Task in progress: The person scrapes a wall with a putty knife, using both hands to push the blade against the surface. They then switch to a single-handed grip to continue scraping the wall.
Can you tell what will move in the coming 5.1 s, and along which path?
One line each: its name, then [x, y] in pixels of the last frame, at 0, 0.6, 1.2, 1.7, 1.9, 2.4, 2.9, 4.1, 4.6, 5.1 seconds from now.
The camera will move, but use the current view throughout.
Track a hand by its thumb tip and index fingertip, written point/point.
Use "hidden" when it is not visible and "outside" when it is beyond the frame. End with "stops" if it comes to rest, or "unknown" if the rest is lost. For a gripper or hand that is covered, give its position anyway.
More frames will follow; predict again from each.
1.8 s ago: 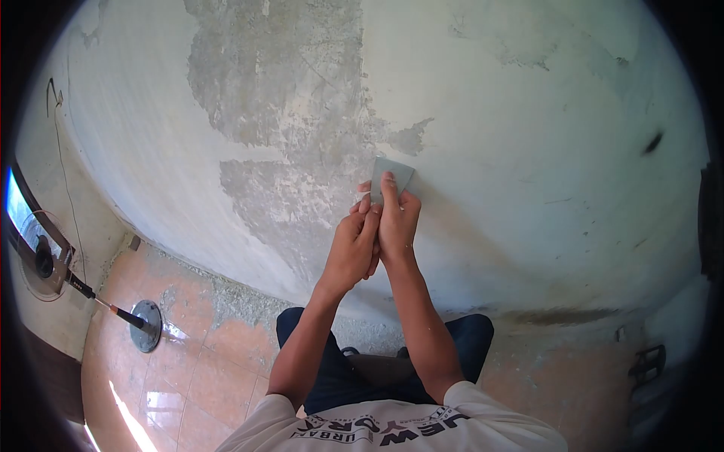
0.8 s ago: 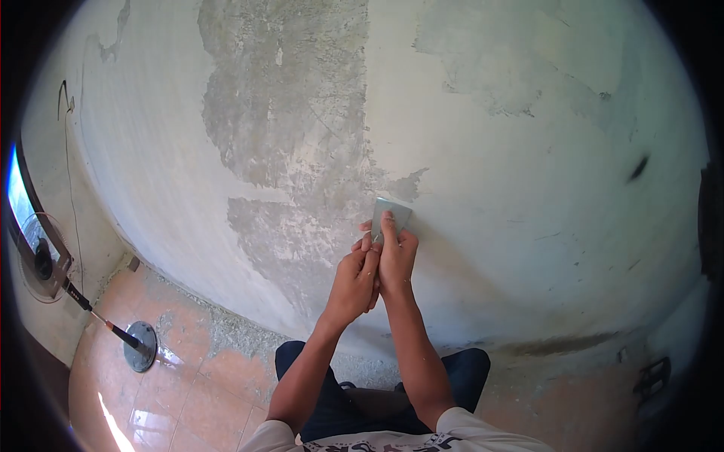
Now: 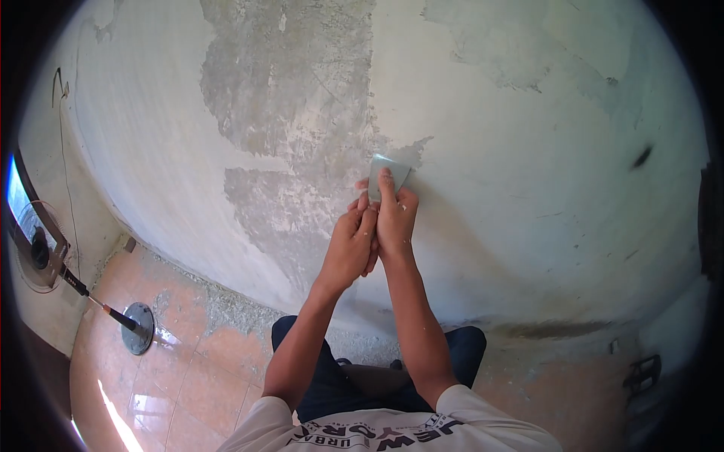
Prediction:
putty knife with wooden handle: [382, 189] [398, 173] [406, 162] [408, 157] [408, 168] [409, 144] [378, 274] [401, 168] [397, 174] [394, 170]
left hand: [373, 206]/[384, 230] [392, 189]/[400, 214] [400, 181]/[413, 202] [407, 176]/[415, 185] [406, 182]/[415, 198] [407, 161]/[417, 182] [377, 285]/[376, 298] [402, 181]/[422, 201] [400, 190]/[414, 218] [396, 184]/[409, 199]
right hand: [387, 170]/[363, 189] [404, 153]/[378, 172] [411, 141]/[384, 161] [411, 136]/[386, 155] [412, 144]/[387, 164] [410, 120]/[385, 143] [380, 279]/[375, 277] [402, 143]/[380, 167] [397, 151]/[378, 174] [394, 144]/[374, 167]

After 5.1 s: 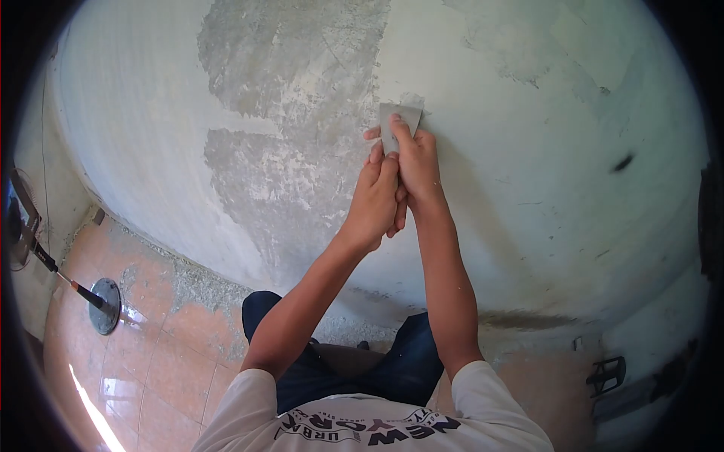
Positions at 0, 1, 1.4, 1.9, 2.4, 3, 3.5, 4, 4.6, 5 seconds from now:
putty knife with wooden handle: [393, 139] [378, 136] [377, 123] [376, 120] [387, 119] [395, 125] [389, 98] [384, 114] [375, 114] [376, 109]
left hand: [393, 153]/[404, 169] [378, 154]/[388, 171] [371, 139]/[381, 160] [370, 134]/[381, 153] [383, 134]/[391, 157] [392, 141]/[399, 168] [388, 114]/[396, 128] [381, 131]/[393, 146] [372, 128]/[385, 146] [372, 121]/[379, 145]
right hand: [396, 113]/[372, 135] [383, 112]/[358, 130] [381, 100]/[353, 119] [382, 96]/[351, 114] [394, 93]/[364, 112] [401, 100]/[372, 118] [393, 73]/[364, 97] [386, 89]/[361, 113] [380, 86]/[351, 107] [381, 79]/[352, 100]

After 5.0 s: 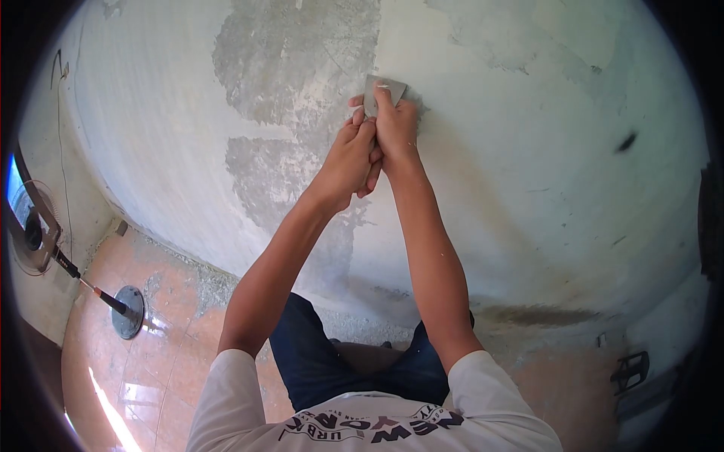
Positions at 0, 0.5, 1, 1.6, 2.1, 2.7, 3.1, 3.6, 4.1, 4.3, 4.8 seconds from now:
putty knife with wooden handle: [377, 108] [377, 107] [377, 112] [376, 103] [376, 102] [381, 73] [367, 266] [382, 299] [396, 312] [405, 301] [375, 254]
left hand: [373, 119]/[382, 141] [373, 121]/[384, 143] [376, 123]/[376, 149] [372, 112]/[373, 136] [373, 108]/[377, 130] [372, 86]/[375, 107] [364, 272]/[375, 289] [383, 305]/[375, 306] [380, 319]/[383, 312] [365, 294]/[372, 287] [362, 280]/[366, 275]
right hand: [379, 82]/[355, 103] [381, 83]/[355, 104] [382, 86]/[356, 105] [379, 79]/[354, 99] [379, 76]/[353, 95] [383, 52]/[356, 70] [367, 257]/[355, 265] [391, 304]/[389, 307] [395, 309]/[388, 307] [404, 298]/[395, 297] [373, 243]/[362, 257]

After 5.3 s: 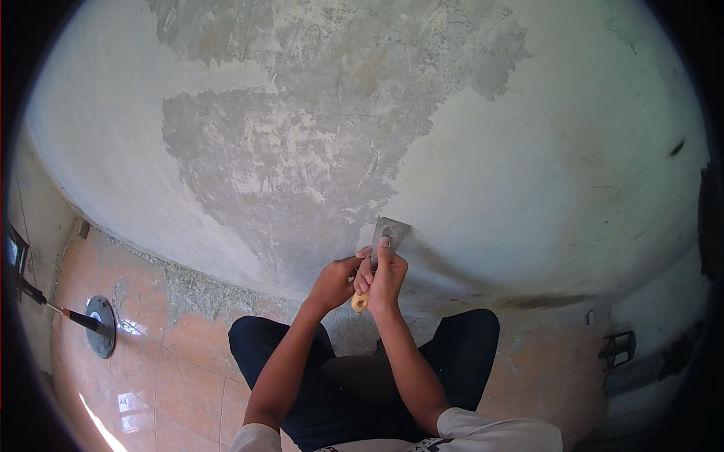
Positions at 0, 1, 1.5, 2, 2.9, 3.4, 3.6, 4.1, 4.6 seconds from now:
putty knife with wooden handle: [381, 254] [377, 248] [384, 231] [385, 245] [401, 220] [400, 224] [402, 210] [406, 218] [410, 198]
left hand: [359, 276]/[365, 261] [364, 283]/[356, 251] [363, 267]/[359, 238] [373, 282]/[362, 252] [387, 266]/[375, 229] [386, 267]/[377, 235] [386, 254]/[378, 225] [393, 261]/[383, 233] [395, 246]/[382, 215]
right hand: [386, 238]/[361, 259] [378, 237]/[364, 268] [386, 221]/[363, 249] [385, 237]/[364, 259] [401, 208]/[370, 221] [402, 210]/[371, 224] [404, 196]/[372, 211] [406, 206]/[376, 222] [416, 182]/[380, 203]

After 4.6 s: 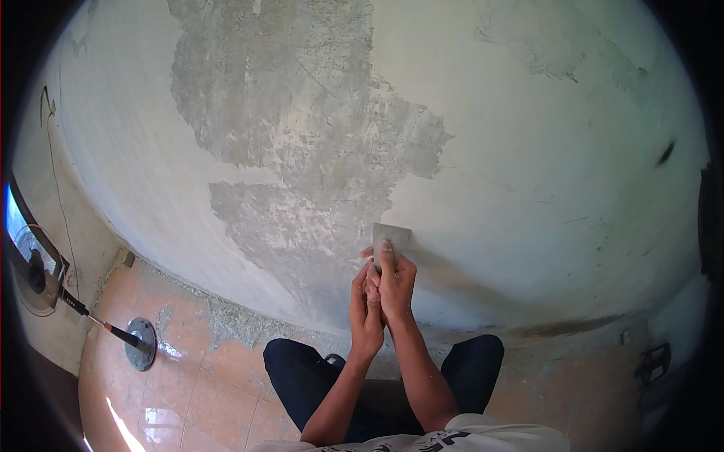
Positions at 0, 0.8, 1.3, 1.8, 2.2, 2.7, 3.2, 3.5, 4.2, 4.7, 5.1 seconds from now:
putty knife with wooden handle: [386, 253] [389, 262] [387, 260] [387, 255] [388, 261] [387, 256] [387, 256] [388, 249] [393, 229] [410, 210] [432, 239]
left hand: [372, 288]/[369, 265] [375, 295]/[373, 272] [371, 290]/[371, 268] [372, 289]/[370, 266] [372, 290]/[370, 268] [372, 289]/[370, 266] [374, 288]/[368, 265] [371, 286]/[369, 262] [377, 271]/[375, 246] [394, 257]/[388, 227] [420, 274]/[411, 244]

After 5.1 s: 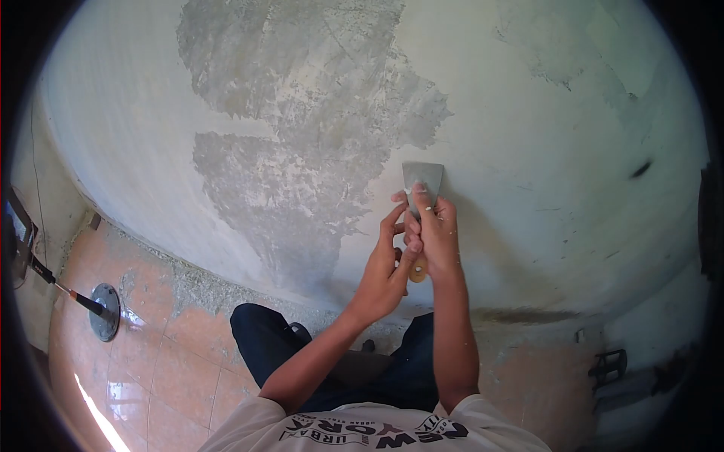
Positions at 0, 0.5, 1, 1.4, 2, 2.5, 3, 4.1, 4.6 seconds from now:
putty knife with wooden handle: [420, 206] [364, 285] [410, 260] [421, 250] [452, 145] [452, 142] [438, 143] [484, 179] [429, 159]
left hand: [408, 236]/[398, 209] [361, 292]/[360, 267] [390, 277]/[387, 273] [404, 270]/[401, 260] [327, 290]/[327, 282] stops
right hand: [424, 183]/[401, 199] [378, 295]/[374, 277] [476, 234]/[441, 243] [508, 216]/[464, 235] [546, 122]/[494, 142] [544, 148]/[491, 162] [530, 143]/[470, 165] [504, 154]/[444, 172] [477, 150]/[432, 172]

